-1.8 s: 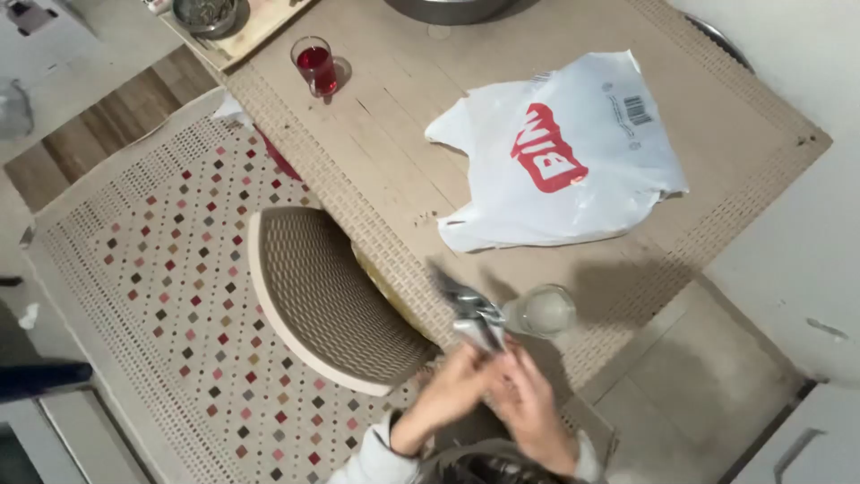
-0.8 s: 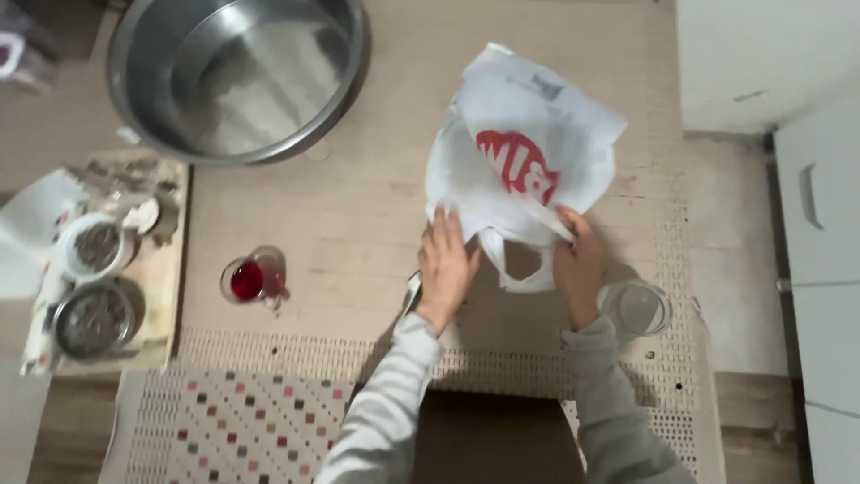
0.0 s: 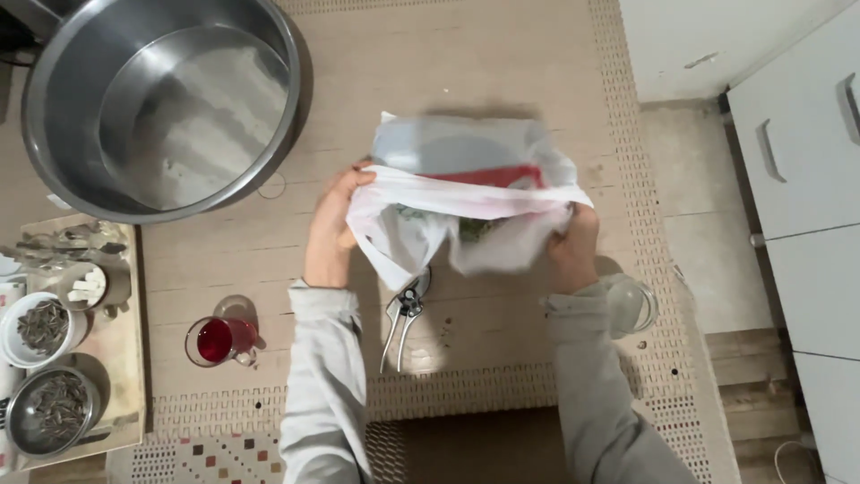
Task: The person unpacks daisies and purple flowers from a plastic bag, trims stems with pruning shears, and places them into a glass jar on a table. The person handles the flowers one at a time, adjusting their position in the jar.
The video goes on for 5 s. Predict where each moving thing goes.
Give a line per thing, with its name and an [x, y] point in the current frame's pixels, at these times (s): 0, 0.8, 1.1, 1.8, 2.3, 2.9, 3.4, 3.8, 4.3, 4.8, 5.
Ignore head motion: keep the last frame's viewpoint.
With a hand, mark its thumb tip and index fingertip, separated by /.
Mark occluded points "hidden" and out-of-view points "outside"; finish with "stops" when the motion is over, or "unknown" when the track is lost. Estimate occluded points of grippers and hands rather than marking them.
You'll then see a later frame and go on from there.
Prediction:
white plastic bag with red logo: [464, 195] [461, 160] [463, 158] [453, 139] [458, 153] [443, 164] [438, 190] [427, 200] [416, 195] [421, 252] [409, 270]
large bunch of daisies with roots: [454, 222] [454, 222] [454, 222] [454, 222] [454, 222] [498, 173] [501, 220] [491, 227] [468, 260] [428, 188] [450, 167]
left hand: [369, 175]/[370, 163] [417, 167]/[426, 126] [462, 111]/[446, 86] [390, 122]/[367, 134] [416, 148]/[423, 125] [476, 196]/[459, 146] [446, 212]/[457, 186] [425, 241]/[430, 220] [405, 252]/[403, 244] [411, 241]/[380, 241] [423, 229]/[395, 195]
right hand: [576, 194]/[567, 192] [580, 183]/[598, 197] [521, 205]/[510, 199] [553, 137]/[535, 92] [549, 172]/[533, 119] [494, 303]/[486, 293] [523, 261]/[522, 252] [529, 268]/[528, 254] [523, 232]/[535, 204] [512, 217]/[511, 198] [504, 211]/[510, 185]

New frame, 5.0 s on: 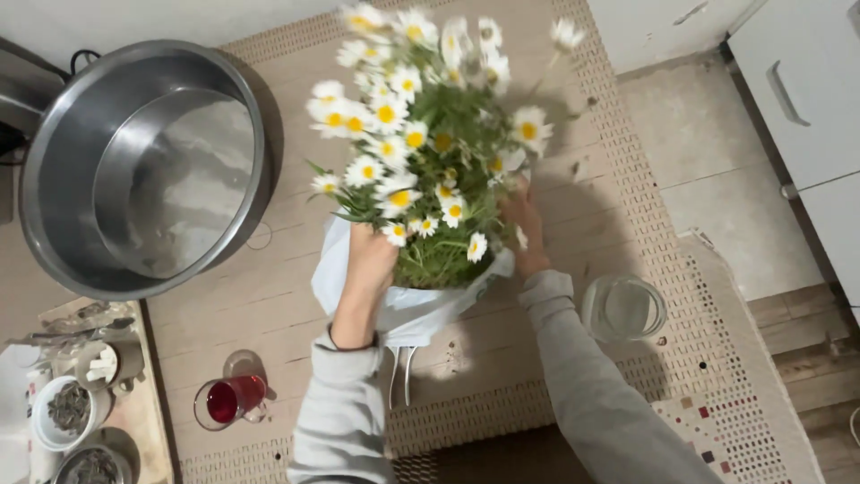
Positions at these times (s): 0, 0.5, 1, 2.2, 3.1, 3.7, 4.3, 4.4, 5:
metal pruning shears: [402, 370] [402, 370] hidden hidden [503, 473] [848, 379] outside outside outside
white plastic bag with red logo: [414, 276] [456, 227] [476, 229] [463, 259] [597, 190] stops
large bunch of daisies with roots: [427, 148] [263, 170] [352, 180] [616, 155] stops
left hand: [418, 226]/[389, 197] [232, 165]/[157, 80] [369, 228]/[347, 203] [416, 371]/[392, 344] outside [834, 416]/[782, 391] outside outside outside
right hand: [504, 205]/[507, 178] [507, 241]/[516, 205] [534, 230]/[537, 243] [478, 316]/[484, 272] outside/[607, 470] outside outside outside outside

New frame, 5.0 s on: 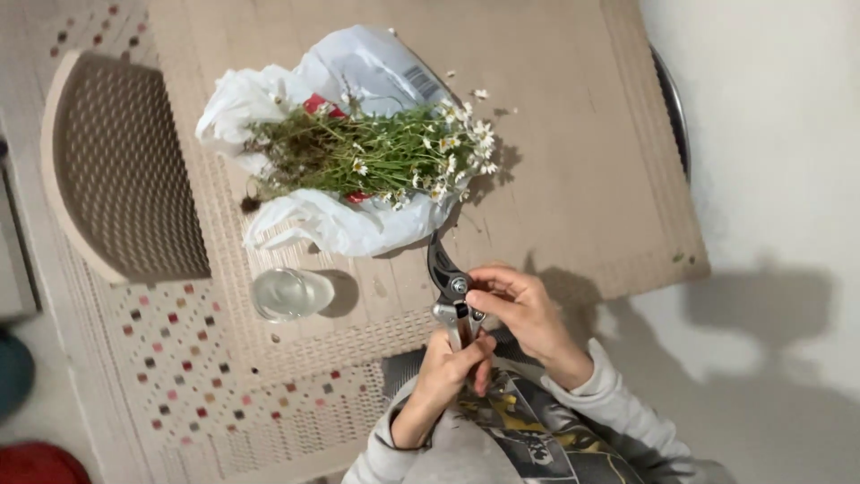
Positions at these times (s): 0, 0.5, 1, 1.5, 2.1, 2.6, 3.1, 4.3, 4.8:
metal pruning shears: [454, 294] [445, 262] [430, 248] [450, 214] [446, 239] [453, 178] [424, 173] [426, 239] [461, 278]
left hand: [487, 342]/[488, 352] [481, 301]/[485, 299] [454, 292]/[460, 261] [463, 251]/[425, 207] [475, 273]/[465, 227] [476, 236]/[490, 166] [458, 239]/[459, 158] [462, 275]/[439, 211] [461, 311]/[437, 256]
right hand: [472, 300]/[464, 278] [496, 218]/[488, 196] [480, 142]/[478, 134] [487, 111]/[495, 109] [510, 121]/[510, 117] [520, 184]/[517, 180] [502, 178]/[498, 161] [484, 155]/[478, 154] [462, 127]/[459, 126]

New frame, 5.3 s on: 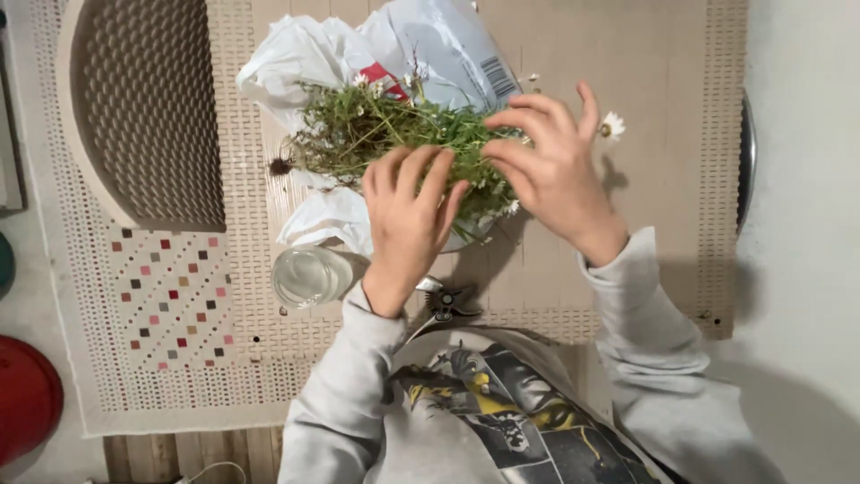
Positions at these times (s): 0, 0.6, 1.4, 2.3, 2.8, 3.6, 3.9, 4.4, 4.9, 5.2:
metal pruning shears: [441, 302] [441, 302] [441, 302] [410, 294] [445, 279] [446, 288] [424, 312] [438, 288] [466, 283] [466, 283]
small bouquet of daisy stems: [537, 141] [477, 124] [467, 68] [563, 177] [525, 228] [508, 247] [550, 241] [502, 215] [548, 230] [545, 239]
left hand: [460, 175]/[446, 152] [407, 130]/[395, 129] [398, 128]/[392, 123] [403, 320]/[389, 284] [473, 315]/[459, 288] [464, 322]/[451, 308] [438, 329]/[432, 339] [437, 310]/[411, 270] [447, 224]/[444, 207] [406, 149]/[409, 146]
right hand: [490, 152]/[485, 155] [460, 146]/[454, 149] [415, 121]/[408, 93] [496, 202]/[502, 184] [453, 227]/[459, 220] [446, 262]/[451, 262] [480, 248]/[484, 248] [469, 244]/[473, 232] [512, 244]/[514, 238] [512, 247]/[515, 235]

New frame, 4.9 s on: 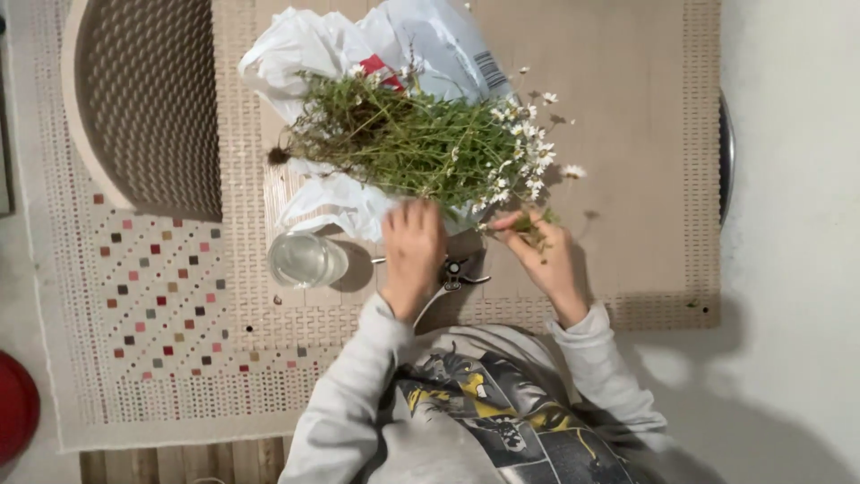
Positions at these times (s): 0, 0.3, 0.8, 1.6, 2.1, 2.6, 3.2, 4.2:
small bouquet of daisy stems: [535, 215] [533, 227] [521, 195] [531, 144] [526, 148] [527, 159] [539, 170] [523, 145]
left hand: [438, 216]/[434, 199] [398, 143]/[400, 140] [405, 149]/[408, 139] [404, 189]/[407, 178] [481, 187]/[466, 157] [493, 190]/[493, 182] [418, 159]/[418, 150] [489, 177]/[486, 169]
right hand: [501, 230]/[502, 224] [501, 235]/[504, 223] [502, 204]/[495, 197] [515, 133]/[504, 126] [492, 151]/[509, 127] [515, 157]/[495, 156] [538, 160]/[514, 163] [510, 136]/[492, 131]

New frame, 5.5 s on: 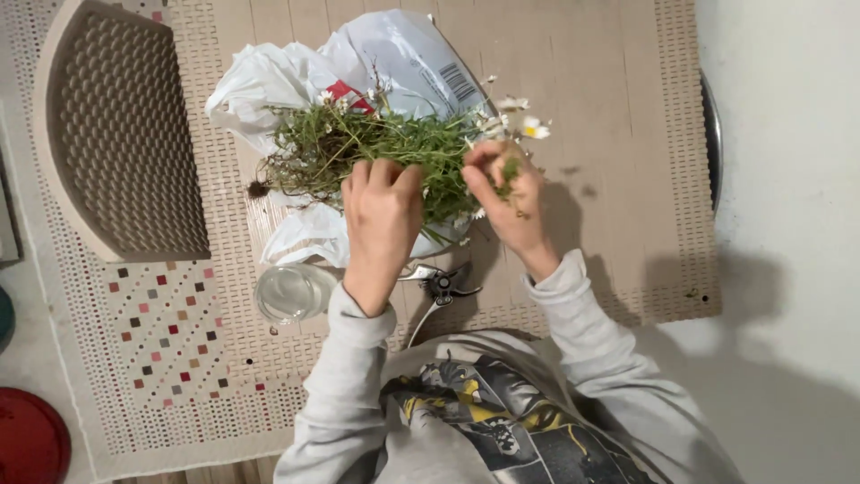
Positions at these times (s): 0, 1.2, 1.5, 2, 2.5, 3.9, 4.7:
small bouquet of daisy stems: [512, 164] [610, 147] [559, 143] [525, 129] [606, 165] [616, 186] [606, 199]
left hand: [414, 183]/[421, 179] [382, 121]/[385, 116] [443, 122]/[441, 107] [482, 160]/[497, 157] [425, 149]/[431, 141] [382, 124]/[390, 111] [436, 154]/[441, 151]
right hand: [465, 162]/[482, 177] [586, 142]/[575, 139] [533, 138]/[517, 130] [503, 131]/[465, 131] [574, 151]/[586, 179] [583, 176]/[602, 210] [571, 185]/[590, 221]

